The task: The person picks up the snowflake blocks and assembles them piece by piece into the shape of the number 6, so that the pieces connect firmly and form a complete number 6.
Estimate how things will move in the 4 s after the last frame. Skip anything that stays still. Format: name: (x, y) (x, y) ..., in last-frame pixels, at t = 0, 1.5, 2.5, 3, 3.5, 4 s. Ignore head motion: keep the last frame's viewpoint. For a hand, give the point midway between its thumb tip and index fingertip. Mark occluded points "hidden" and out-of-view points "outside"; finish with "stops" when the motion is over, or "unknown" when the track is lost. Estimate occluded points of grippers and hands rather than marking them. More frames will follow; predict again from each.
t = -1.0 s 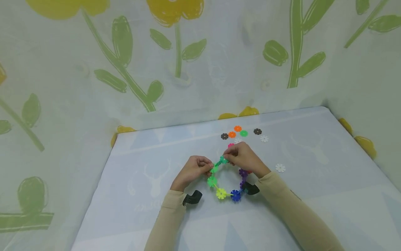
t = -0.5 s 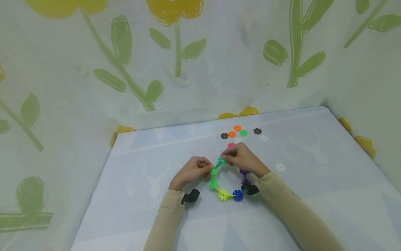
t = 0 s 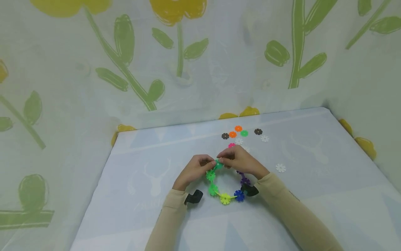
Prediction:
light green snowflake block: (244, 133) (245, 134) (229, 155) (223, 163) (221, 164) (220, 165)
right hand: (218, 161) (244, 136) (229, 156) (225, 164) (223, 166) (222, 166)

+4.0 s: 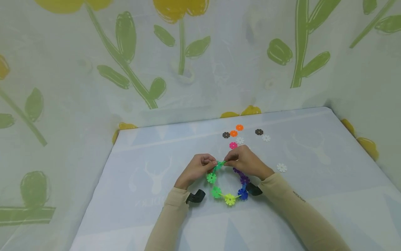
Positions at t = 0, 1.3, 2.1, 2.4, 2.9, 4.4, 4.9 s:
white snowflake block: (266, 138) (266, 138) (266, 138) (266, 139) (262, 141) (229, 160) (228, 160)
right hand: (223, 165) (265, 131) (265, 137) (266, 138) (262, 139) (229, 158) (227, 158)

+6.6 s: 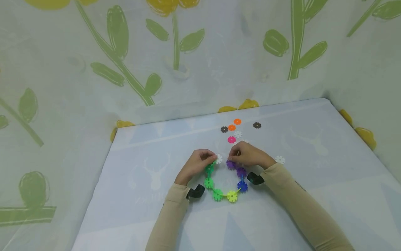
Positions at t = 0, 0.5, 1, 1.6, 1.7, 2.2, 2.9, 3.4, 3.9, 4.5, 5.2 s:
white snowflake block: (238, 135) (238, 135) (238, 135) (234, 138) (231, 140) (221, 153) (219, 157) stops
right hand: (229, 162) (235, 146) (239, 134) (234, 137) (231, 141) (223, 156) (221, 160) (220, 162) (220, 160) (226, 163) (225, 157)

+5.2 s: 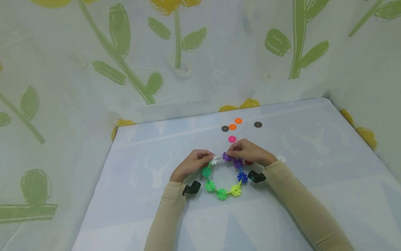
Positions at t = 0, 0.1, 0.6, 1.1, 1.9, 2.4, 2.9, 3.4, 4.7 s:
white snowflake block: (281, 159) (281, 159) (281, 159) (281, 159) (281, 159) (281, 159) (281, 159) (281, 159) (244, 143)
right hand: (226, 156) (226, 156) (226, 154) (225, 155) (226, 152) (228, 157) (239, 143) (266, 144) (243, 140)

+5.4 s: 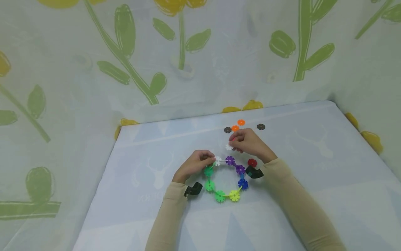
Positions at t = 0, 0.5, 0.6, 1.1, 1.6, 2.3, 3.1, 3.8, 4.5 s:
white snowflake block: (229, 146) (223, 152) (223, 152) (222, 154) (222, 155) (221, 155) (223, 154) (225, 155) (224, 158)
right hand: (229, 144) (222, 148) (222, 149) (221, 150) (221, 151) (221, 152) (223, 153) (224, 154) (224, 158)

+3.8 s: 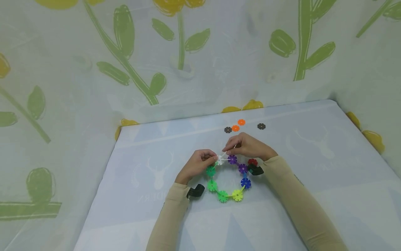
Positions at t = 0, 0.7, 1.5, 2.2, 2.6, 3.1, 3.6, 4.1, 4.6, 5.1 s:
teal green snowflake block: (211, 171) (212, 175) (212, 178) (211, 181) (210, 181) (211, 180) (211, 179) (211, 179) (212, 180) (217, 183)
white snowflake block: (219, 160) (220, 164) (219, 167) (216, 168) (216, 168) (217, 168) (217, 167) (216, 167) (217, 167) (220, 169)
white snowflake block: (224, 155) (224, 158) (222, 160) (221, 162) (220, 162) (221, 161) (221, 161) (220, 160) (221, 159) hidden
red snowflake block: (253, 162) (253, 162) (253, 162) (253, 162) (253, 162) (237, 146) (225, 148) (222, 152) stops
right hand: (224, 154) (224, 158) (221, 158) (250, 158) (252, 164) (236, 144) (226, 147) (223, 152) stops

